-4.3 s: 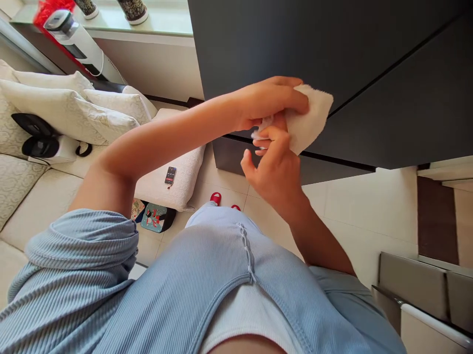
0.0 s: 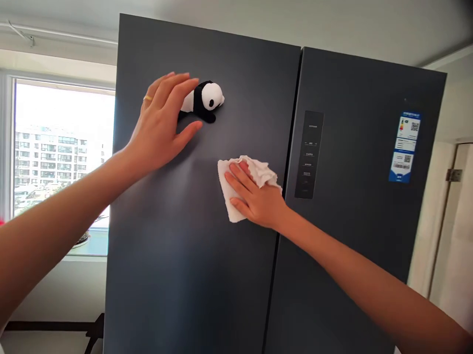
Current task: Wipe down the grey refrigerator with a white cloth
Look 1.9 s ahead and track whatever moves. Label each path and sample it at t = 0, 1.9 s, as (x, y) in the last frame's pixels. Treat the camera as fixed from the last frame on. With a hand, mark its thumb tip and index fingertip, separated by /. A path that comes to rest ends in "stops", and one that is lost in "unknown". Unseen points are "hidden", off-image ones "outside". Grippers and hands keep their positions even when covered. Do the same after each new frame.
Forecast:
white cloth: (245, 185) (148, 68)
plush panda magnet: (198, 99) (55, 63)
left hand: (198, 125)/(193, 83) (61, 75)/(57, 66)
right hand: (230, 196)/(221, 174) (120, 72)/(118, 46)

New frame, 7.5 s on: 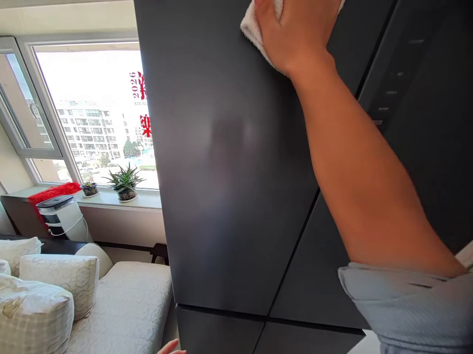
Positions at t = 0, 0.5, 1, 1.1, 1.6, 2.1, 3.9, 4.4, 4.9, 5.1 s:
white cloth: hidden (203, 196) (176, 143) (177, 190) (176, 261) (192, 187) (179, 287) (210, 216) (214, 242) (206, 279)

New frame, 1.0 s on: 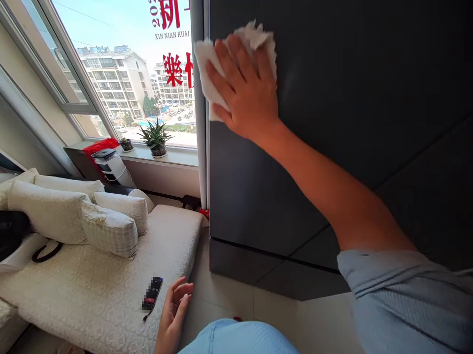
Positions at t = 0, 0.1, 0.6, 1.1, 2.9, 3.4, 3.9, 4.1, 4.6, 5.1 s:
white cloth: (235, 71) (224, 139) (214, 207) (244, 134) (215, 225) (257, 168) (254, 194) (239, 223) (245, 233) (321, 157)
left hand: (185, 290)/(183, 277) (184, 292)/(183, 279) (164, 325)/(163, 307) (180, 318)/(180, 308) unknown
right hand: (214, 102)/(205, 60) (211, 159)/(201, 137) (219, 213)/(204, 209) (227, 153)/(226, 126) (218, 229)/(203, 224) (260, 174)/(243, 164) (257, 197)/(242, 191) (245, 230)/(229, 224) (252, 235)/(238, 232) (301, 191)/(288, 180)

